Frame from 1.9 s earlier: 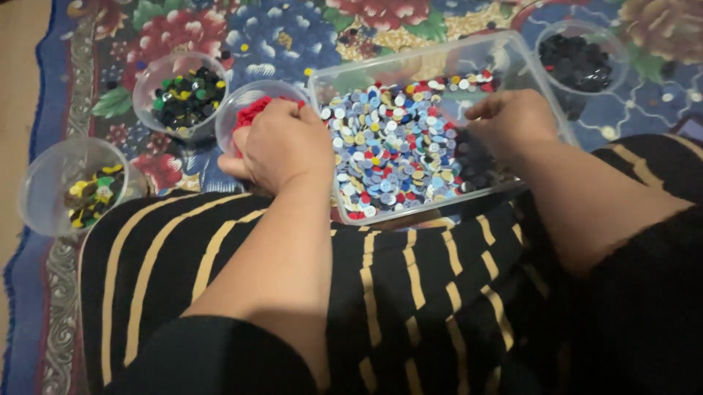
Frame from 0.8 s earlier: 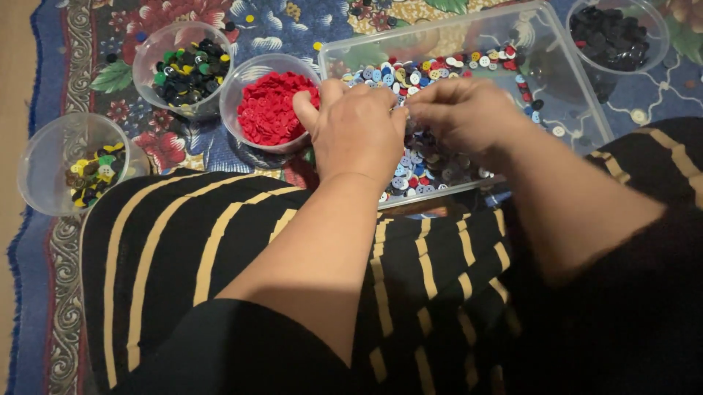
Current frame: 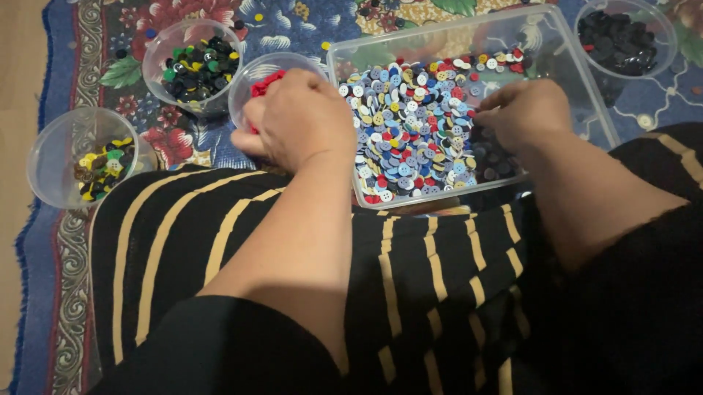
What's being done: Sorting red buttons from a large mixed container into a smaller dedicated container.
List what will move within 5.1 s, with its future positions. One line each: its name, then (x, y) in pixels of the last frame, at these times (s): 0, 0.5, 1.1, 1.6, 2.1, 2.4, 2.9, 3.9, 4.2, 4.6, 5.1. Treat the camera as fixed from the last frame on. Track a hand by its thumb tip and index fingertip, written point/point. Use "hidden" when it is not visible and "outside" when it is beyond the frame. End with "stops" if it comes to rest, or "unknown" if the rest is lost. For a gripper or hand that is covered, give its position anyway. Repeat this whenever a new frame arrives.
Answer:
left hand: (318, 82)/(328, 94) (377, 103)/(376, 116) (395, 105)/(389, 113) (335, 87)/(328, 84) (383, 94)/(382, 96) (405, 103)/(395, 103) (385, 98)/(388, 103) (398, 149)/(389, 158) (392, 149)/(388, 158) (391, 121)/(391, 131) (332, 82)/(340, 89)
right hand: (486, 119)/(488, 111) (489, 125)/(489, 120) (432, 107)/(430, 105) (500, 111)/(514, 114) (502, 97)/(511, 93) (451, 89)/(451, 89) (406, 111)/(408, 109) (416, 124)/(411, 110) (420, 121)/(414, 121) (410, 127)/(409, 127) (431, 100)/(426, 109)

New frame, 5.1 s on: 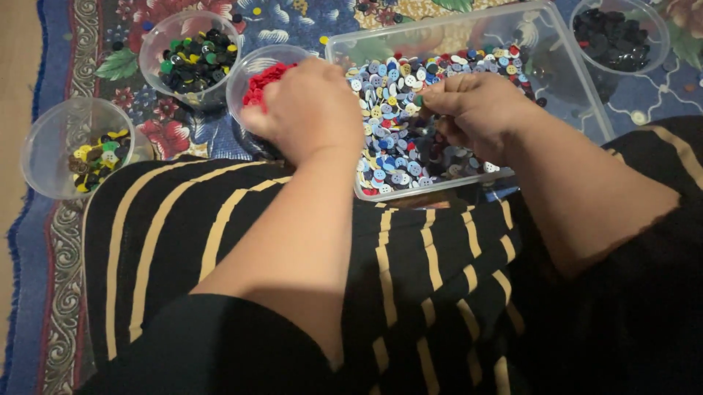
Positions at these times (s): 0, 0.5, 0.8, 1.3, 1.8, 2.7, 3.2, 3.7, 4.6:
left hand: (329, 76)/(337, 83) (347, 74)/(355, 66) (381, 115)/(377, 114) (391, 102)/(388, 107) (379, 97)/(385, 108) (314, 69)/(331, 67) (275, 95)/(275, 107) (280, 95)/(281, 106) (292, 69)/(294, 93)
right hand: (429, 95)/(424, 104) (415, 127)/(411, 112) (411, 133)/(408, 121) (409, 123)/(419, 121) (416, 111)/(413, 113) (419, 112)/(425, 117) (423, 113)/(425, 113) (415, 118)/(416, 119) (432, 119)/(430, 108)

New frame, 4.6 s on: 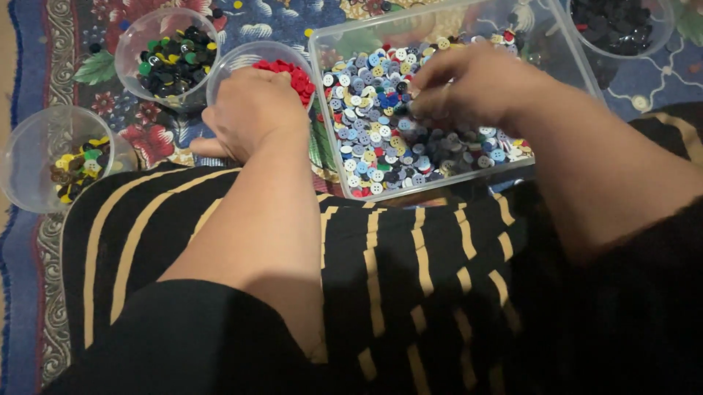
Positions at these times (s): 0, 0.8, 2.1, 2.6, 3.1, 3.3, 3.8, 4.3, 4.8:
left hand: (277, 69)/(281, 93) (368, 96)/(376, 104) (385, 113)/(390, 125) (271, 86)/(275, 101) (220, 110)/(231, 119) (228, 110)/(236, 119) (391, 133)/(390, 142) (390, 151)/(393, 159) (383, 140)/(398, 138)
right hand: (421, 114)/(418, 102) (448, 89)/(444, 80) (398, 122)/(400, 127) (438, 149)/(431, 138) (443, 177)/(443, 178) (434, 175)/(433, 182) (413, 170)/(403, 161) (440, 173)/(430, 152) (474, 112)/(469, 100)

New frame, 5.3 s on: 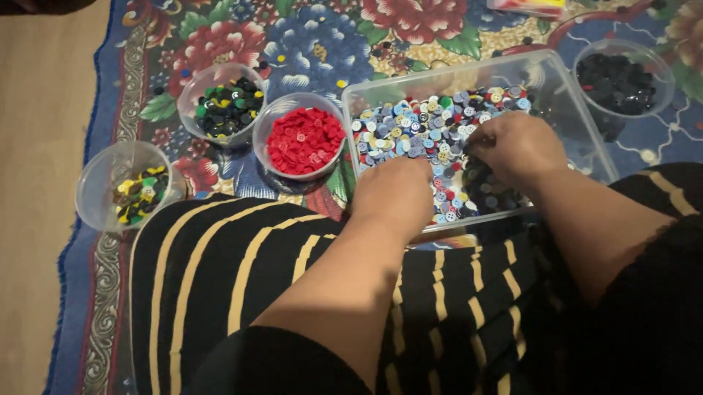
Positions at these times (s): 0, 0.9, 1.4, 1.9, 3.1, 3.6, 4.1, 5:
small red button: hidden (444, 130) (426, 148) hidden hidden hidden hidden hidden
left hand: (420, 186)/(424, 189) (421, 153)/(415, 145) (424, 159)/(419, 144) (338, 131)/(336, 131) (351, 130)/(361, 123) (407, 149)/(409, 149) (400, 138)/(403, 142) (404, 158)/(403, 159)
right hand: (478, 155)/(473, 147) (446, 126)/(441, 139) (430, 150)/(436, 165) (486, 118)/(481, 103) (444, 138)/(438, 127) (436, 152)/(438, 146) (421, 141)/(424, 154) (434, 150)/(430, 137)

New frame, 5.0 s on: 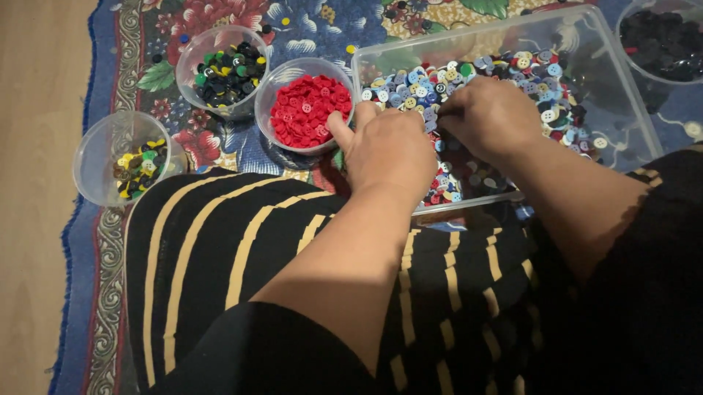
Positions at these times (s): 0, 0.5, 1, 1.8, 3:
left hand: (418, 133)/(417, 135) (424, 135)/(416, 139) (411, 148)/(412, 153) (415, 111)/(417, 128) (344, 90)/(353, 103)
right hand: (449, 126)/(446, 112) (460, 125)/(452, 112) (469, 114)/(460, 105) (464, 112)/(460, 105) (464, 121)/(463, 118)

